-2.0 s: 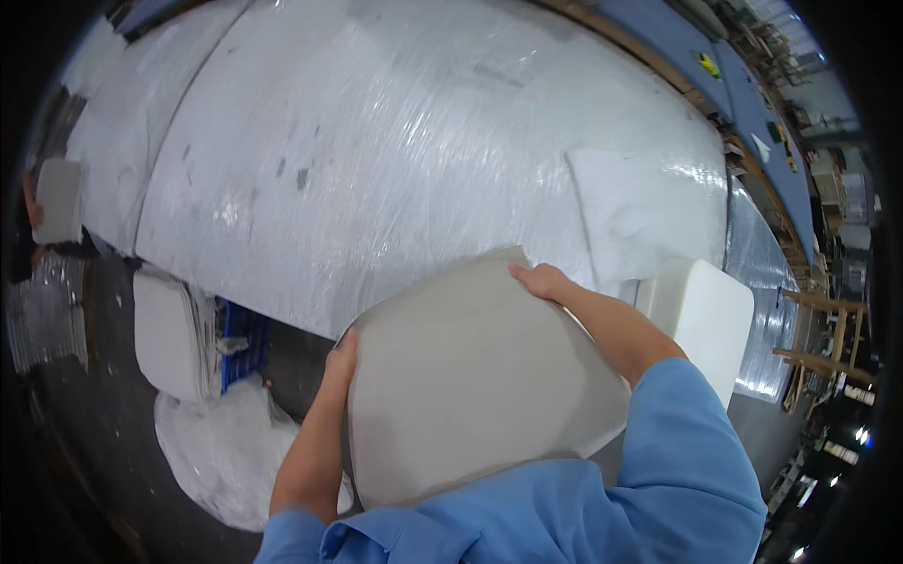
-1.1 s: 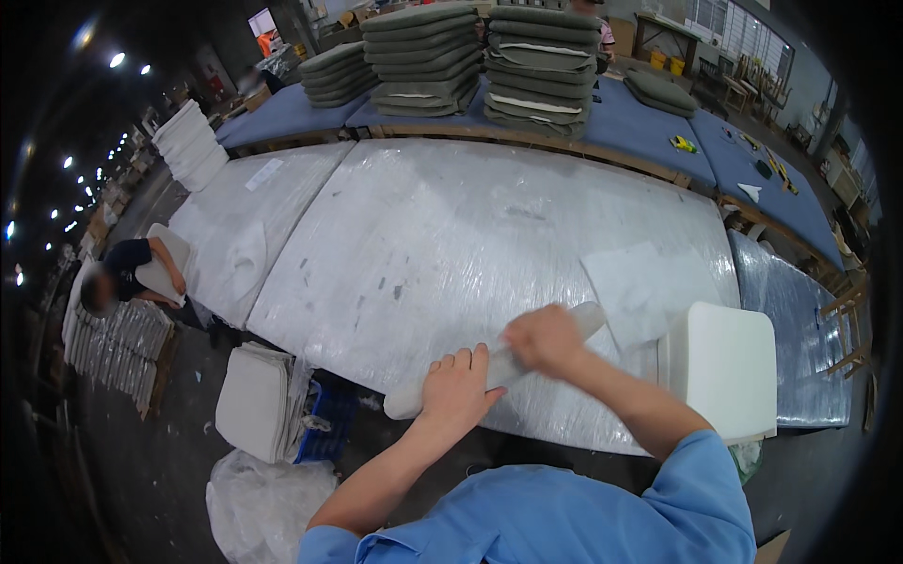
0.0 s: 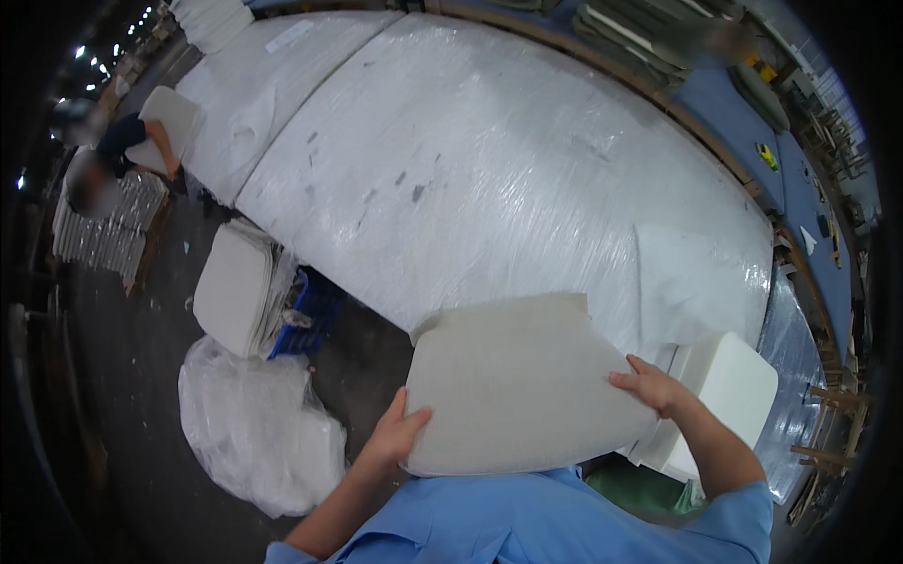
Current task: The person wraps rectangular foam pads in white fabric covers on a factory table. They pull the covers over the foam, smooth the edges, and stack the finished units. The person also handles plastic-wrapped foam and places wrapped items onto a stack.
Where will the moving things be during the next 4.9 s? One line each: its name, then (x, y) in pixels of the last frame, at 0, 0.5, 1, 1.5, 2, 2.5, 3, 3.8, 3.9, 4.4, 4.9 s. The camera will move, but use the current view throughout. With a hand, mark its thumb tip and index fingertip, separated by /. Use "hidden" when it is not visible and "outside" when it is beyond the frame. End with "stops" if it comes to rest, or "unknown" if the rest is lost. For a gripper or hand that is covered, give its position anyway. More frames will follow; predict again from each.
light grey fabric-covered cushion: (519, 385) (519, 392) (518, 402) (522, 392) (539, 355) (547, 341) (531, 339) (521, 360) (516, 364) (525, 313) (606, 304)
left hand: (430, 408)/(408, 390) (444, 360)/(412, 377) (436, 344)/(417, 364) (424, 348)/(428, 362) (355, 359)/(387, 342) (441, 390)/(411, 343) (408, 417)/(389, 364) (368, 384)/(386, 367) (385, 375)/(402, 357) (511, 298)/(477, 228) (615, 300)/(584, 247)
right hand: (610, 376)/(626, 363) (576, 331)/(599, 353) (570, 315)/(591, 335) (589, 293)/(576, 319) (692, 343)/(651, 312) (665, 297)/(618, 296) (616, 293)/(580, 302) (609, 317)/(587, 318) (600, 325)/(591, 318) (575, 324)/(573, 309) (636, 338)/(622, 287)

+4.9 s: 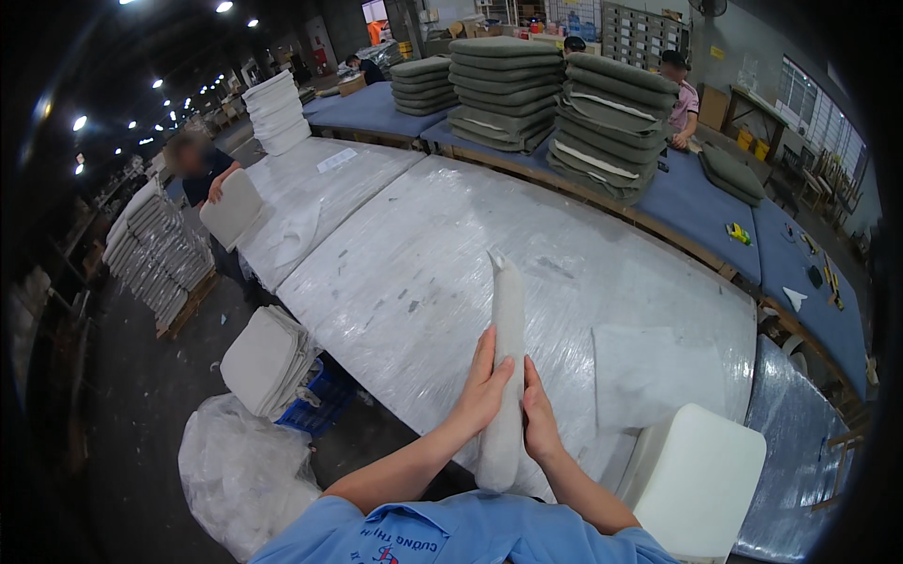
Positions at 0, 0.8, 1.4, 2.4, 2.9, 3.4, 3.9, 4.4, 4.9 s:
left hand: (507, 361)/(489, 327) (528, 267)/(526, 274) (487, 237)/(507, 254) (525, 266)/(527, 278) (525, 260)/(529, 281) (496, 297)/(492, 265) (490, 257)/(496, 253) (500, 218)/(513, 226) (518, 213)/(519, 228)
right hand: (525, 387)/(528, 358) (518, 403)/(533, 362) (550, 244)/(549, 235) (512, 226)/(527, 252) (508, 225)/(521, 244) (519, 260)/(515, 254) (517, 256)/(508, 270) (527, 257)/(527, 281) (530, 264)/(530, 282)

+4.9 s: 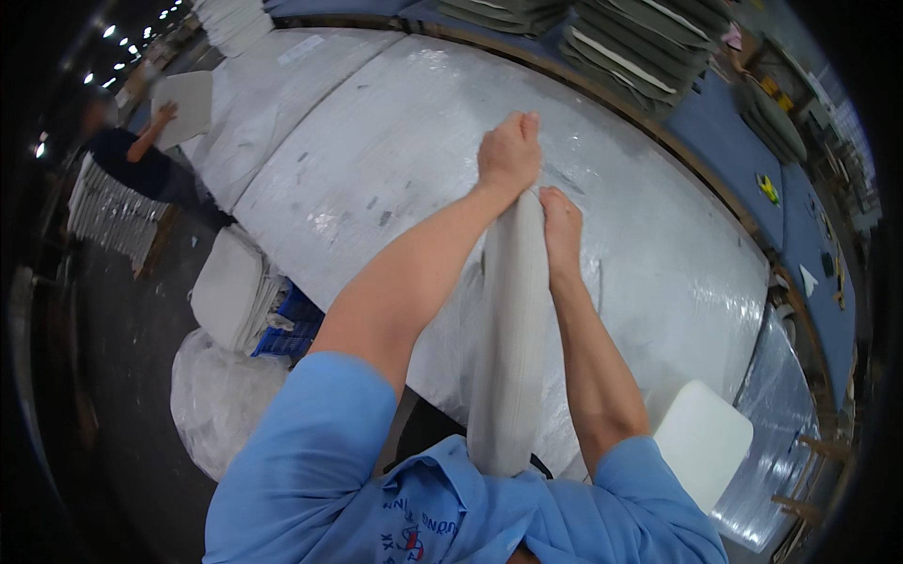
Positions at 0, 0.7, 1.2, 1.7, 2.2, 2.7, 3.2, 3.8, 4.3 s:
light grey fabric-covered cushion: (511, 331) (508, 344) (463, 333) (481, 337) (505, 306) (487, 322) (478, 313) (491, 321) (488, 319)
left hand: (530, 115)/(528, 133) (581, 204)/(525, 153) (387, 213)/(377, 186) (409, 369)/(384, 361) (477, 336)/(487, 293) (491, 354)/(470, 296) (480, 177)/(495, 172) (520, 192)/(546, 178) (508, 180)/(499, 177)
right hand: (543, 191)/(540, 216) (547, 137)/(549, 176) (548, 238)/(558, 253) (563, 281)/(540, 270) (518, 370)/(534, 318) (533, 277)/(533, 253) (534, 162)/(517, 181) (549, 193)/(542, 198) (563, 172)/(555, 189)

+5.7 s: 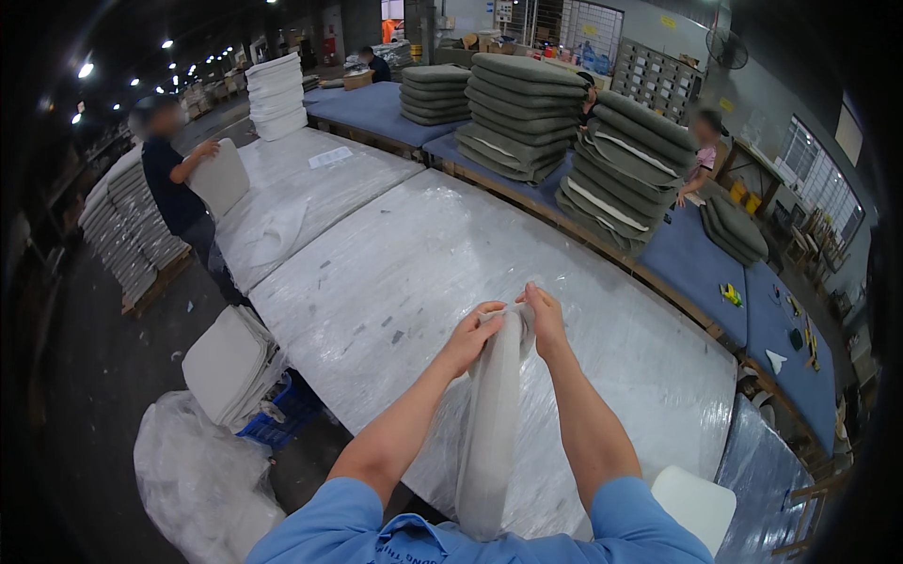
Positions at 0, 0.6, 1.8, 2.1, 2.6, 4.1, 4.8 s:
light grey fabric-covered cushion: (491, 416) (492, 418) (496, 414) (494, 421) (450, 436) (478, 507) (470, 506)
left hand: (498, 313)/(508, 313) (519, 271)/(523, 283) (520, 288)/(515, 310) (515, 292)/(517, 314) (396, 331)/(407, 336) (441, 447)/(437, 441) (449, 429)/(443, 435)
right hand: (526, 286)/(518, 302) (528, 305)/(513, 324) (536, 271)/(538, 299) (519, 273)/(522, 290) (517, 378)/(518, 388) (490, 443)/(493, 414) (476, 431)/(485, 438)

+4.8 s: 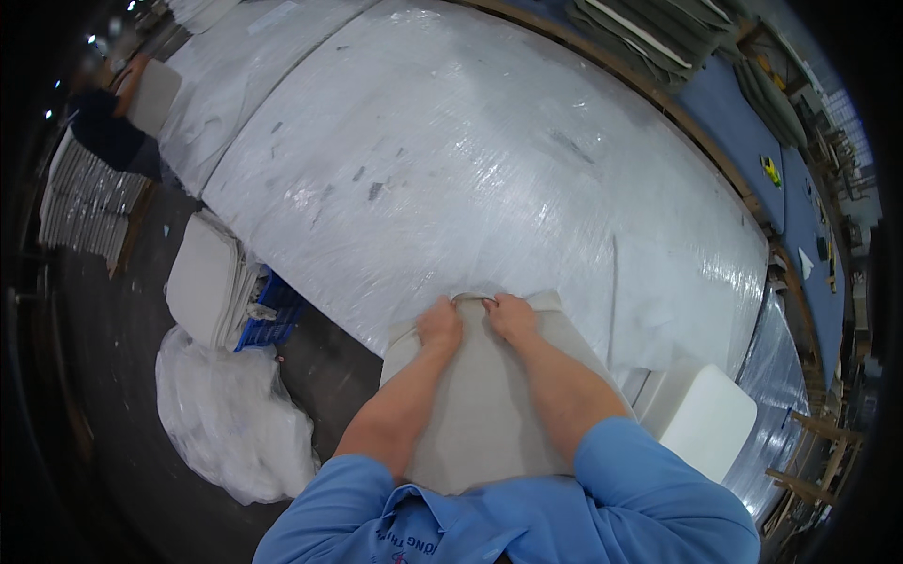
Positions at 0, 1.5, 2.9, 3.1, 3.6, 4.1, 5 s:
light grey fabric-covered cushion: (487, 398) (479, 399) (480, 386) (478, 391) (490, 401) (492, 393) (495, 363)
left hand: (453, 302)/(447, 309) (431, 314)/(431, 324) (426, 301)/(415, 308) (424, 307)/(414, 316) (423, 319)/(414, 309) (386, 371)/(390, 357) (313, 383)/(342, 354)
right hand: (486, 301)/(498, 308) (518, 295)/(523, 299) (529, 283)/(533, 286) (528, 287)/(532, 292) (519, 300)/(522, 292) (576, 326)/(557, 329) (656, 307)/(607, 304)

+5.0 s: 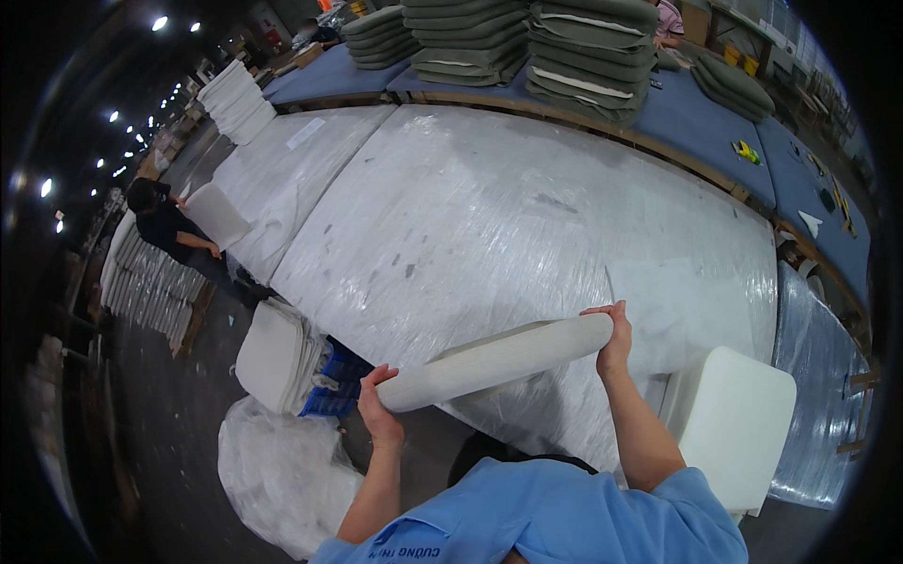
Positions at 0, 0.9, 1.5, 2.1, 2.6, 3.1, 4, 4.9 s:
light grey fabric-covered cushion: (497, 361) (551, 427) (440, 381) (473, 402) (487, 413) (487, 420) (487, 424) (484, 411)
left hand: (365, 380)/(388, 367) (491, 495)/(512, 473) (343, 434)/(348, 411) (419, 406)/(428, 390) (450, 372)/(447, 356) (468, 345)/(466, 334) (479, 340)/(477, 338) (485, 332)/(480, 329)
right hand: (627, 299)/(590, 311) (604, 449)/(631, 431) (481, 425)/(482, 370) (465, 482)/(460, 437) (520, 393)/(526, 378) (526, 365)/(530, 350) (523, 337)/(523, 345) (525, 331)/(530, 334)

